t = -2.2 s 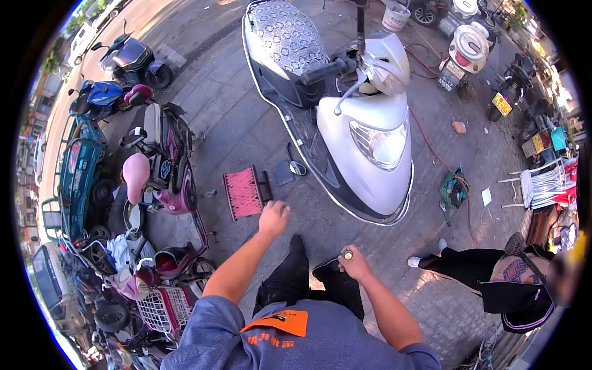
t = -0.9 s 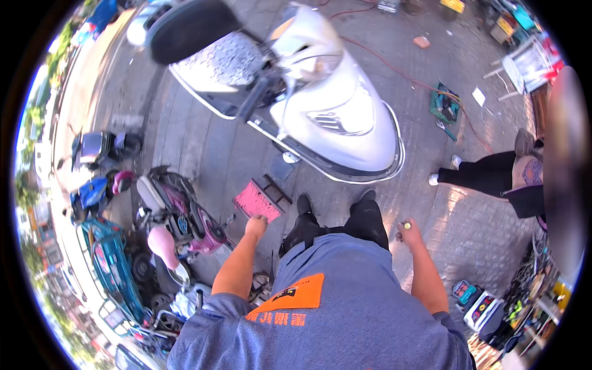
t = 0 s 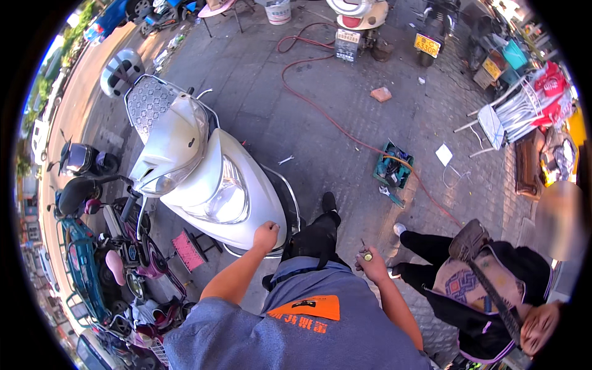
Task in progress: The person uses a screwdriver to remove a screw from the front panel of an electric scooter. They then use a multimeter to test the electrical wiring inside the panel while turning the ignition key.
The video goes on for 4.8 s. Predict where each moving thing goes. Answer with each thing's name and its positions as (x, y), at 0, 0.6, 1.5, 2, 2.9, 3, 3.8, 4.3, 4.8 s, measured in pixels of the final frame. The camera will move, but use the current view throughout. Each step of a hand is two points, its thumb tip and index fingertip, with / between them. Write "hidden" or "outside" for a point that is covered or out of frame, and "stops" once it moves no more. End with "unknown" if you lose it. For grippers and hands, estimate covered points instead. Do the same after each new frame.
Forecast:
yellow-handled screwdriver: (367, 255) (405, 140) (246, 39) (199, 55) (236, 101) (235, 103) (233, 126) (229, 135) (219, 137)
silver scooter's handlebar assembly: (171, 148) (171, 148) (185, 167) (176, 163) (181, 183) (181, 184) hidden hidden hidden
left hand: (278, 227)/(276, 228) (285, 128)/(291, 130) (187, 107)/(199, 110) (196, 110)/(204, 106) (233, 115)/(225, 112) (237, 114)/(227, 109) (241, 172)/(240, 178) (240, 175)/(239, 178) (235, 172)/(236, 173)
right hand: (357, 256)/(361, 253) (397, 141)/(401, 140) (245, 45)/(245, 43) (204, 58)/(202, 59) (238, 98)/(240, 98) (238, 99)/(240, 102) (233, 124)/(234, 126) (231, 132)/(231, 136) (216, 133)/(218, 137)

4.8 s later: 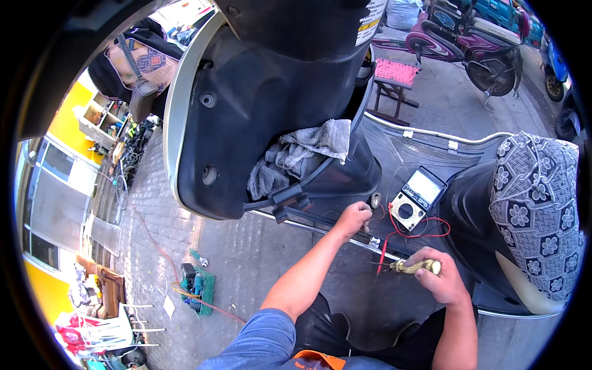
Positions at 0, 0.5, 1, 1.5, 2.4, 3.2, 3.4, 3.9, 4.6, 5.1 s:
yellow-handled screwdriver: (407, 267) (419, 261) (431, 251) (427, 263) (421, 251) (398, 252) (392, 263) (396, 272) (400, 283) (408, 286)
small metal screw: (370, 212) (361, 219) (363, 227) (364, 235) (355, 222) (324, 225) (307, 238) (295, 246) (285, 258) (275, 271)
left hand: (370, 215)/(368, 215) (354, 218)/(359, 222) (360, 212)/(365, 217) (363, 232)/(368, 230) (349, 214)/(355, 212) (317, 222)/(321, 219) (299, 236)/(300, 236) (282, 244)/(289, 246) (278, 257)/(280, 255) (262, 281)/(260, 242)
right hand: (418, 275)/(411, 267) (461, 262)/(440, 254) (464, 260)/(451, 246) (456, 276)/(446, 262) (456, 264)/(443, 249) (425, 264)/(417, 251) (417, 275)/(409, 260) (417, 283)/(405, 269) (423, 297)/(418, 276) (446, 295)/(433, 276)

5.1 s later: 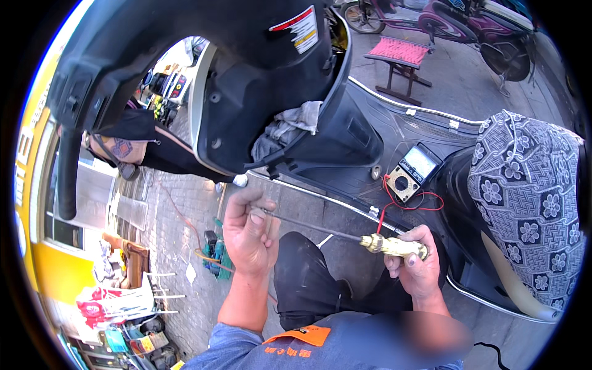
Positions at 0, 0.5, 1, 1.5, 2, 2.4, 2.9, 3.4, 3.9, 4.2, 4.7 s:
yellow-handled screwdriver: (377, 243) (372, 215) (340, 201) (345, 192) (341, 204) (344, 186) (341, 184) (338, 190) (335, 189) (336, 189) (348, 186)
small metal screw: (262, 212) (234, 152) (216, 142) (217, 142) (213, 144) (215, 143) (217, 142) (217, 142) (217, 140) (218, 138) (218, 135)
left hand: (251, 217)/(254, 191) (222, 163)/(183, 140) (232, 139)/(185, 114) (233, 142)/(188, 113) (232, 144)/(185, 111) (232, 144)/(187, 111) (231, 143)/(187, 112) (232, 143)/(188, 113) (233, 142)/(189, 113) (234, 142)/(189, 111) (254, 194)/(274, 179)
right hand: (411, 257)/(404, 239) (415, 246)/(413, 218) (378, 236)/(385, 205) (393, 223)/(391, 195) (387, 255)/(401, 199) (422, 224)/(401, 175) (393, 218)/(401, 189) (379, 233)/(396, 205) (385, 221)/(391, 199) (378, 227)/(385, 202) (381, 225)/(394, 222)

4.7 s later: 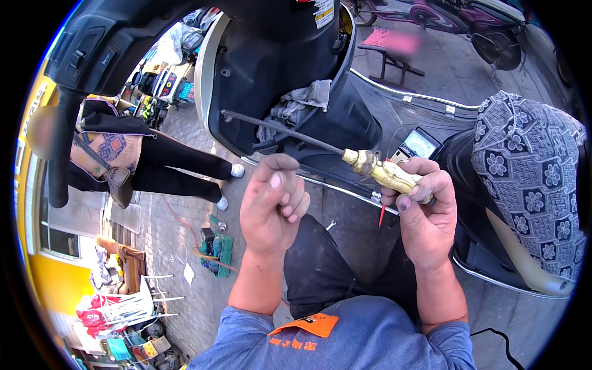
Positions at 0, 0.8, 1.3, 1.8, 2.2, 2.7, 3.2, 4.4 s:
yellow-handled screwdriver: (366, 163) (400, 174) (409, 196) (413, 207) (409, 207) (412, 200) (404, 81) (348, 48)
small metal screw: hidden (326, 199) (295, 196) (303, 206) (299, 208) (300, 195) (234, 63) (212, 73)
left hand: (268, 175)/(287, 160) (319, 199)/(329, 198) (303, 201)/(308, 190) (293, 207)/(298, 195) (291, 212)/(295, 201) (297, 201)/(300, 191) (231, 72)/(243, 49) (240, 91)/(254, 60)
right hand: (402, 200)/(414, 196) (435, 194)/(446, 179) (442, 201)/(451, 184) (447, 212)/(459, 197) (444, 207)/(454, 195) (445, 200)/(450, 188) (466, 129)/(479, 91) (441, 77)/(424, 28)

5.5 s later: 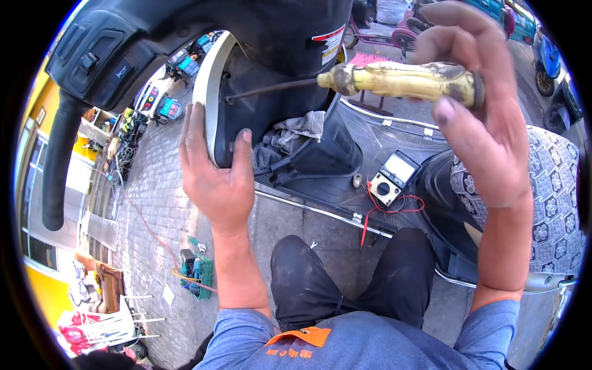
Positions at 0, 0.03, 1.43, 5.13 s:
yellow-handled screwdriver: (356, 80) (355, 79) (330, 43) hidden
left hand: (246, 133)/(200, 107) (246, 133)/(200, 108) (246, 130)/(201, 103) (241, 117)/(194, 104)
right hand: (445, 74)/(432, 6) (438, 79)/(422, 2) outside/(397, 3) unknown

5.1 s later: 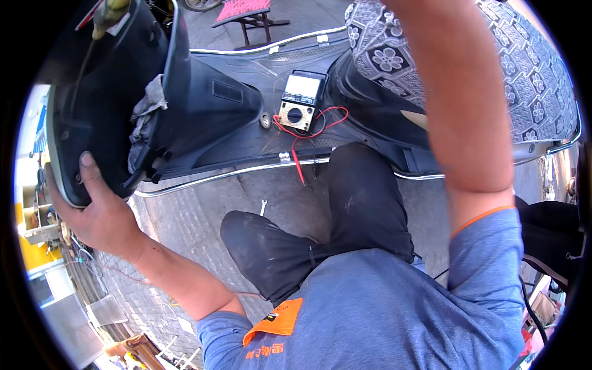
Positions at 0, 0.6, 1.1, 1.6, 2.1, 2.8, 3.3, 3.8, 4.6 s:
yellow-handled screwdriver: hidden (248, 148) (287, 159) (284, 141) (303, 160) (361, 242) (463, 287) (297, 344) (112, 260)
left hand: (85, 151)/(55, 169) (234, 202)/(218, 194) (275, 174)/(269, 172) (263, 165)/(260, 170) (306, 187)/(301, 184) (309, 284)/(312, 284) outside outside outside

